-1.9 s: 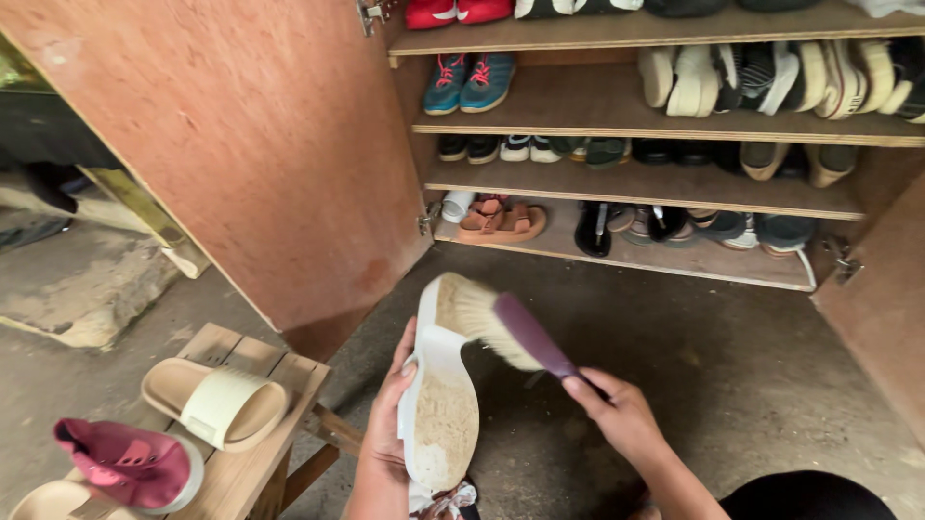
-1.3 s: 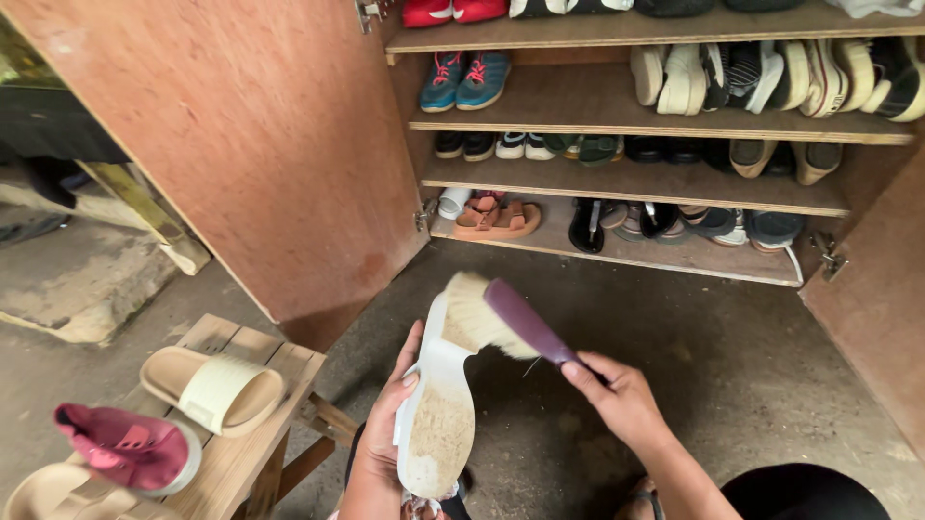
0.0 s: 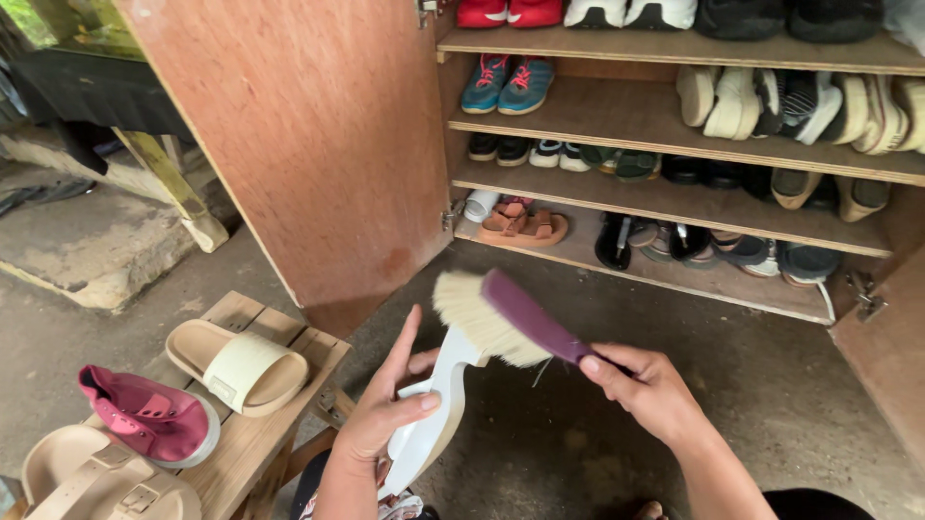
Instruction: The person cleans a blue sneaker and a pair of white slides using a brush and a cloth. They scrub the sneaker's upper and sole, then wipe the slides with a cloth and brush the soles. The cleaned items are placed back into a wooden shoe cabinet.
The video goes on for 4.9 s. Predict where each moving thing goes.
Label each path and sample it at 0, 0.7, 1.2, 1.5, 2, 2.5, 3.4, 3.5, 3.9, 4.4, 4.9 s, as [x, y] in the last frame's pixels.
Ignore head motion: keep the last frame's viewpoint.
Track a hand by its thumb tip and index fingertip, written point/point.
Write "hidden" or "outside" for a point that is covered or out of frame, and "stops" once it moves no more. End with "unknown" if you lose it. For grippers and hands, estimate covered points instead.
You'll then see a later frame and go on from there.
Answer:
white heeled slide: [434, 404] [439, 375] [448, 347] [406, 336] [400, 319] [417, 320] [421, 328] [418, 329] [424, 330] [428, 327] [406, 323]
purple hand brush: [520, 322] [524, 337] [474, 345] [518, 363] [461, 412] [492, 341] [517, 366] [518, 370] [490, 351] [494, 336] [530, 371]
left hand: [433, 400]/[414, 313] [410, 380]/[415, 295] [416, 336]/[401, 287] [381, 344]/[361, 285] [384, 324]/[350, 286] [417, 334]/[375, 287] [395, 337]/[379, 282] [389, 337]/[376, 281] [412, 340]/[389, 278] [419, 334]/[391, 280] [378, 326]/[371, 281]
right hand: [588, 360]/[579, 354] [583, 385]/[563, 394] [549, 399]/[535, 394] [569, 404]/[568, 404] [524, 448]/[520, 443] [549, 400]/[532, 398] [556, 408]/[551, 412] [564, 409]/[562, 412] [543, 403]/[531, 404] [548, 398]/[535, 392] [580, 416]/[581, 405]

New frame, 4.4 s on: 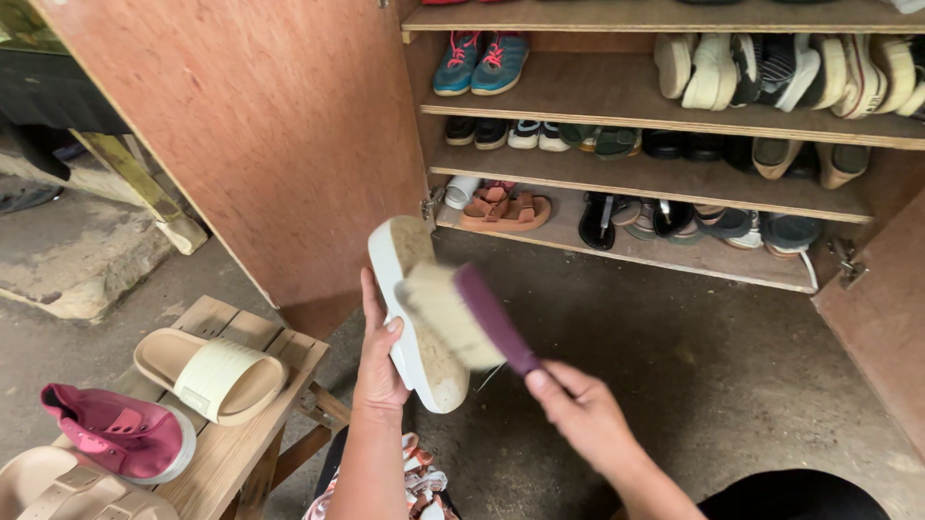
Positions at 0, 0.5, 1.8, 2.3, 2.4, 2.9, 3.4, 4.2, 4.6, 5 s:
white heeled slide: [410, 315] [388, 312] [401, 317] [408, 320] [427, 327] [406, 312] [411, 308] [427, 320] [400, 311] [406, 310]
purple hand brush: [480, 321] [519, 353] [530, 326] [516, 343] [524, 309] [516, 375] [473, 385] [477, 331] [512, 400] [474, 378]
left hand: [399, 322]/[371, 268] [357, 316]/[350, 271] [363, 316]/[395, 284] [369, 319]/[388, 275] [388, 326]/[400, 271] [373, 314]/[371, 266] [381, 310]/[369, 270] [411, 318]/[388, 271] [371, 311]/[359, 272] [374, 321]/[377, 273]
right hand: [536, 380]/[524, 375] [570, 397]/[572, 385] [577, 382]/[579, 377] [579, 385]/[574, 375] [579, 368]/[573, 361] [581, 406]/[572, 395] [535, 416]/[535, 396] [537, 388]/[530, 379] [569, 423]/[573, 404] [538, 415]/[531, 399]

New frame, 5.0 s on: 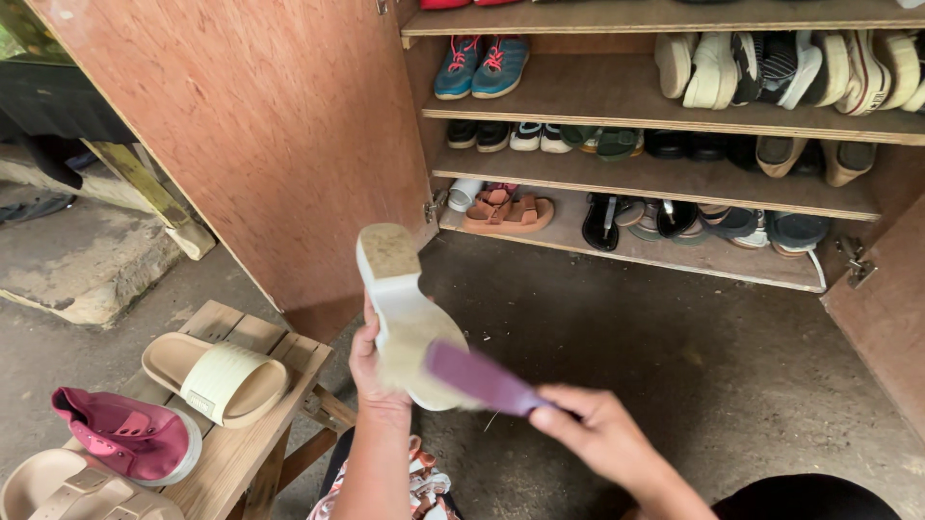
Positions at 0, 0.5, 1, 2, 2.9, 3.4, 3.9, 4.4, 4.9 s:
white heeled slide: [408, 312] [436, 329] [513, 313] [501, 318] [411, 268] [447, 283] [479, 321] [486, 352] [464, 335]
purple hand brush: [477, 380] [537, 313] [605, 291] [574, 278] [493, 363] [505, 355] [569, 304] [524, 307] [565, 328]
left hand: [375, 324]/[378, 277] [397, 329]/[420, 283] [394, 309]/[421, 274] [465, 327]/[490, 301] [348, 306]/[399, 264] [388, 307]/[439, 278] [453, 331]/[454, 304] [485, 357]/[435, 286] [459, 347]/[392, 283]
right hand: [541, 415]/[534, 400] [547, 385]/[535, 378] [551, 379]/[549, 365] [553, 360]/[560, 334] [549, 400]/[544, 394] [553, 397]/[561, 384] [617, 363]/[611, 346] [568, 341]/[566, 323] [597, 367]/[605, 352]

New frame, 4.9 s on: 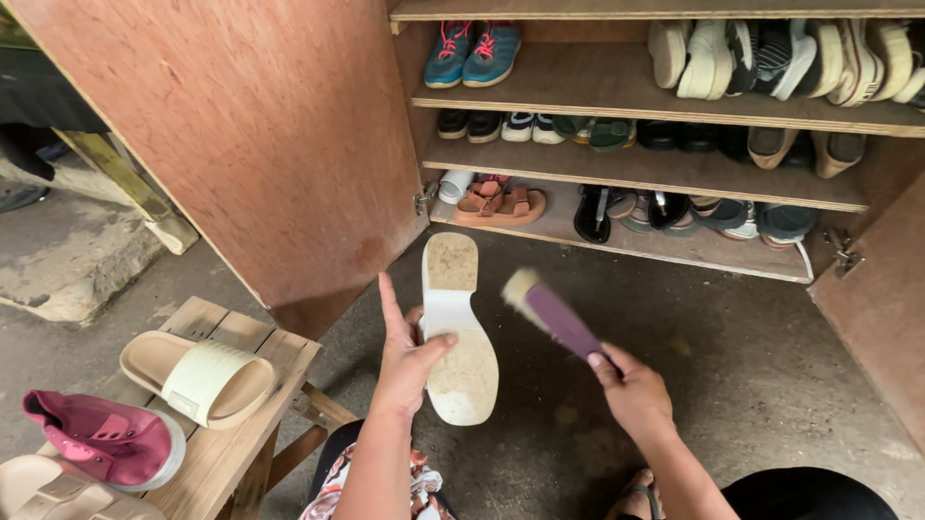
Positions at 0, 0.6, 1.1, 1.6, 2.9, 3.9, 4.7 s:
white heeled slide: [457, 329] [471, 340] [475, 322] [484, 339] [451, 334] [478, 350] [459, 360]
purple hand brush: [559, 319] [552, 290] [519, 314] [571, 314] [538, 311] [525, 322] [497, 327]
left hand: [451, 342]/[382, 278] [474, 358]/[413, 282] [474, 361]/[419, 290] [484, 359]/[417, 285] [459, 345]/[404, 274] [454, 358]/[442, 289] [450, 347]/[419, 294]
right hand: [592, 358]/[600, 343] [590, 333]/[601, 321] [561, 346]/[569, 326] [612, 339]/[603, 344] [587, 345]/[584, 338] [595, 343]/[586, 331] [547, 364]/[534, 352]

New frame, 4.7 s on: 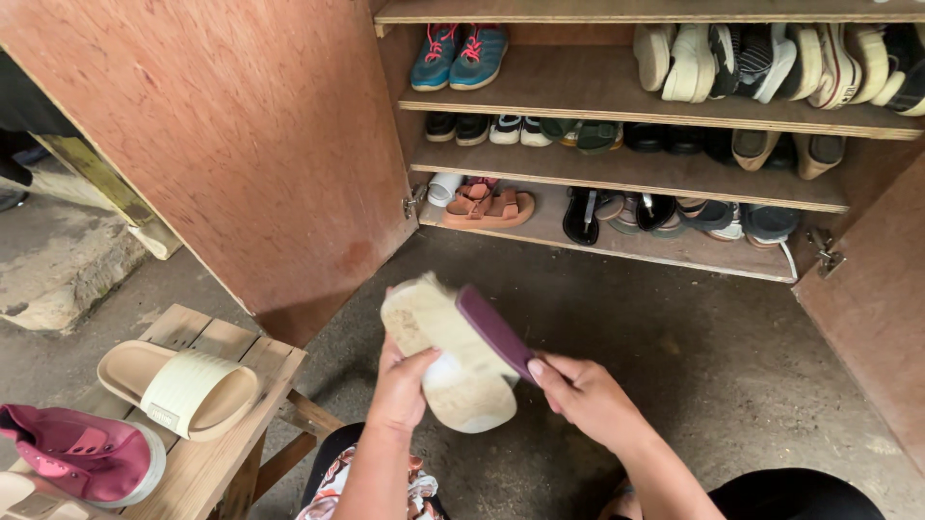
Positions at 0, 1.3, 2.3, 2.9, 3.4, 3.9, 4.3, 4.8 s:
white heeled slide: [448, 364] [456, 342] [459, 314] [463, 328] [455, 333] [447, 333] [434, 328] [460, 341]
purple hand brush: [486, 331] [571, 305] [479, 359] [545, 282] [522, 252] [498, 300] [498, 327] [524, 261]
left hand: [438, 351]/[407, 297] [408, 336]/[383, 289] [460, 355]/[398, 289] [459, 370]/[411, 291] [451, 362]/[442, 307] [445, 364]/[408, 298] [436, 356]/[389, 293] [456, 371]/[415, 300]
right hand: [536, 367]/[524, 355] [533, 377]/[535, 363] [527, 383]/[530, 342] [578, 323]/[580, 314] [557, 312]/[563, 285] [539, 346]/[548, 312] [536, 369]/[543, 335] [557, 312]/[568, 288]

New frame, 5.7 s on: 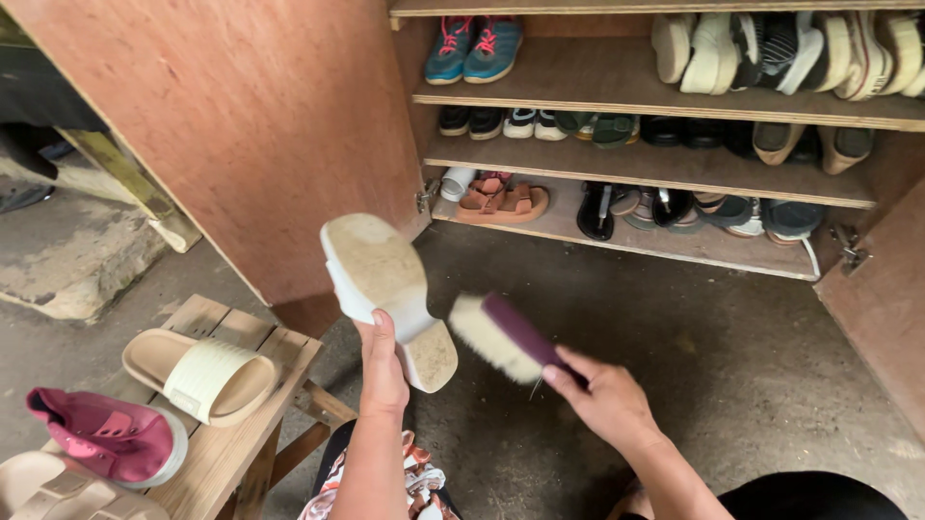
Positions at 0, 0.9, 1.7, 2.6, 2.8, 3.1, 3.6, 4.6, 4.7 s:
white heeled slide: [387, 299] [351, 345] [234, 388] [179, 441] [170, 435] [177, 426] [290, 370] [547, 277] [549, 265]
purple hand brush: [512, 338] [392, 330] [398, 398] [126, 378] [116, 403] [133, 412] stops
left hand: [378, 317]/[364, 285] [345, 351]/[319, 330] [187, 416]/[262, 357] [174, 487]/[150, 443] [170, 475]/[134, 448] [185, 450]/[105, 449] [311, 409]/[196, 386] [488, 289]/[423, 239] [485, 275]/[423, 227]
right hand: [545, 375]/[556, 351] [438, 368]/[441, 322] [444, 420]/[435, 384] [220, 402]/[221, 389] [207, 410]/[209, 395] [248, 359]/[238, 348] [316, 395]/[296, 291] [563, 336]/[634, 265] [564, 330]/[636, 262]

